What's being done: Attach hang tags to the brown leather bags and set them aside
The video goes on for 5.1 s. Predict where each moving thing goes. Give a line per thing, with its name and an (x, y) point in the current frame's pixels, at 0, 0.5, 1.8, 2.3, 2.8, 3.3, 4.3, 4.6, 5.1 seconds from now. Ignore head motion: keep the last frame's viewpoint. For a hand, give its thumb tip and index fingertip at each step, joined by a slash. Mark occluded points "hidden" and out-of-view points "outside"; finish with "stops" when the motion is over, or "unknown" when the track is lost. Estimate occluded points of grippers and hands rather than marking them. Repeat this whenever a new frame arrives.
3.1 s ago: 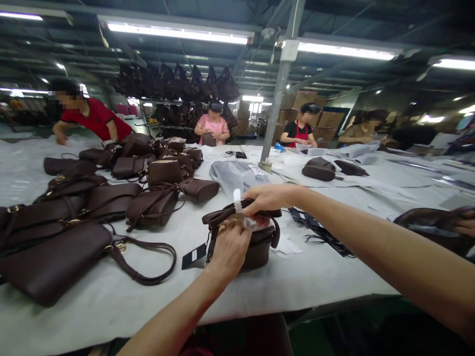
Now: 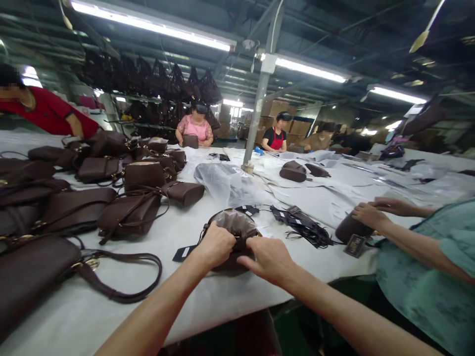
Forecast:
brown leather bag: (232, 240) (244, 248) (243, 246) (240, 246) (234, 244) (235, 245) (233, 250) (233, 251) (242, 246)
right hand: (245, 254)/(254, 253) (242, 232)/(233, 235) (281, 233)/(278, 234) (252, 221)/(249, 219) (253, 218)/(249, 218) (253, 212)/(258, 222) (221, 222)/(220, 227) (218, 222)/(214, 226) (259, 241)/(248, 230)

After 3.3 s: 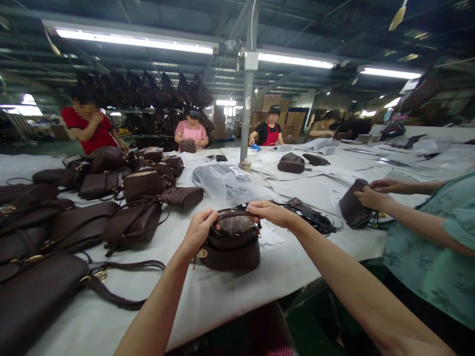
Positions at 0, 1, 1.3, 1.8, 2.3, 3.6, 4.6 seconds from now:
brown leather bag: (232, 243) (231, 249) (231, 250) (239, 244) (247, 244) (237, 251) (236, 258)
left hand: (219, 213)/(219, 226) (221, 234)/(219, 213) (218, 229)/(221, 219) (222, 222)/(224, 216) (250, 232)/(255, 228) (250, 227)/(249, 231) (237, 225)/(236, 225)
right hand: (246, 209)/(253, 219) (218, 223)/(217, 228) (214, 223)/(211, 227) (256, 237)/(244, 228) (265, 234)/(258, 222) (248, 238)/(244, 232) (249, 240)/(247, 236)

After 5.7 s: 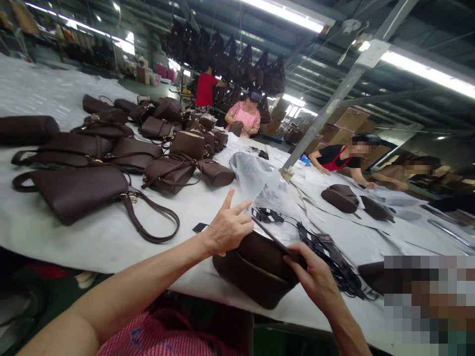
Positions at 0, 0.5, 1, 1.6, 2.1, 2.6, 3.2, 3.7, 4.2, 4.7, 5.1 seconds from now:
brown leather bag: (256, 269) (259, 256) (251, 264) (251, 266) (255, 264) (261, 264) (261, 263) (254, 263) (269, 251) (344, 206) (344, 206)
left hand: (252, 229)/(247, 237) (247, 249)/(255, 224) (268, 269)/(278, 248) (269, 271)/(286, 260) (273, 265)/(277, 264) (269, 262)/(277, 247) (274, 278)/(280, 246) (272, 267)/(278, 249) (222, 238)/(231, 212) (167, 216)/(173, 216) (163, 216)/(169, 219)
right hand: (284, 256)/(284, 257) (292, 237)/(291, 235) (279, 263)/(281, 254) (291, 256)/(283, 257) (291, 249)/(286, 257) (285, 247)/(279, 256) (279, 255)/(282, 270) (274, 257)/(277, 258) (307, 250)/(311, 246) (270, 206)/(269, 209) (209, 184)/(211, 168)

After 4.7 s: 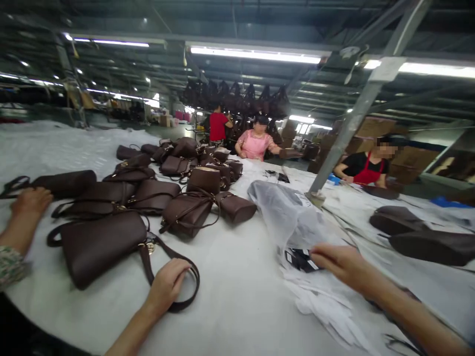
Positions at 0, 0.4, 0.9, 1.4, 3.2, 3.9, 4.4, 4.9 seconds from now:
brown leather bag: (236, 208) (233, 206) (250, 224) (255, 307) (272, 314) (272, 314) (272, 314) (264, 324)
black hang tag: hidden hidden hidden hidden (472, 320) outside outside outside
left hand: (187, 271)/(193, 270) (182, 270)/(189, 273) (183, 269)/(189, 271) (256, 332)/(241, 260) unknown
right hand: (313, 254)/(312, 258) (230, 222)/(231, 202) (270, 230)/(270, 234) outside outside outside outside (241, 298)/(251, 310)

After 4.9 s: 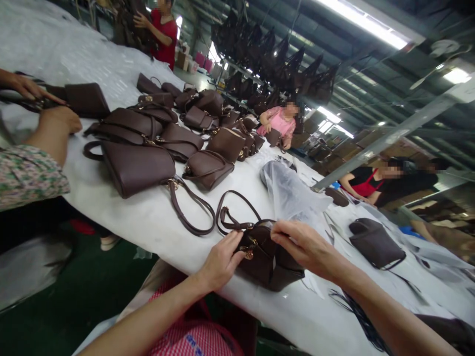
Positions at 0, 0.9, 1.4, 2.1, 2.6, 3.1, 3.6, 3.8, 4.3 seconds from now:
black hang tag: (272, 267) (266, 255) (271, 254) (269, 260) (260, 252) (258, 253) (244, 256) (244, 255) (238, 249)
left hand: (243, 251)/(247, 236) (251, 230)/(256, 224) (248, 230)/(256, 224) (247, 230)/(254, 226) (252, 226)/(254, 228) (236, 222)/(238, 228) (243, 222)/(242, 222) stops
right hand: (272, 234)/(274, 244) (258, 219)/(262, 224) (259, 218)/(261, 223) (257, 218)/(260, 222) (254, 221)/(256, 225) (255, 223)/(252, 216) (247, 220)/(245, 224) (247, 218)/(246, 223) (249, 220)/(249, 225)

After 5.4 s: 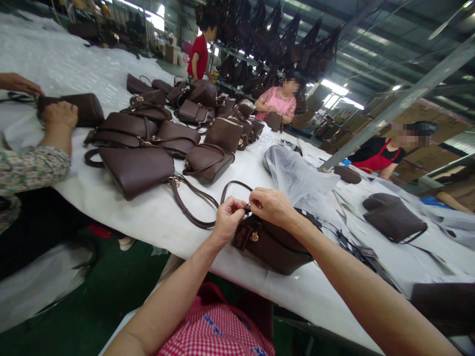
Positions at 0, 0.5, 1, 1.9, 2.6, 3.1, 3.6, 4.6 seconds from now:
black hang tag: (242, 236) (241, 242) (261, 201) (233, 202) (234, 203) (237, 201) (240, 195) (227, 201)
left hand: (245, 212)/(243, 210) (246, 211)/(242, 211) (238, 216)/(238, 212) (227, 193)/(228, 201) (238, 199)/(235, 200) (239, 200)/(241, 204) (246, 196)/(250, 195) (219, 199)/(214, 201)
right hand: (252, 202)/(252, 205) (250, 247)/(238, 241) (258, 207)/(252, 205) (241, 197)/(238, 201) (245, 199)/(244, 204) (244, 200)/(245, 206) (247, 202)/(247, 208) (262, 204)/(249, 200)

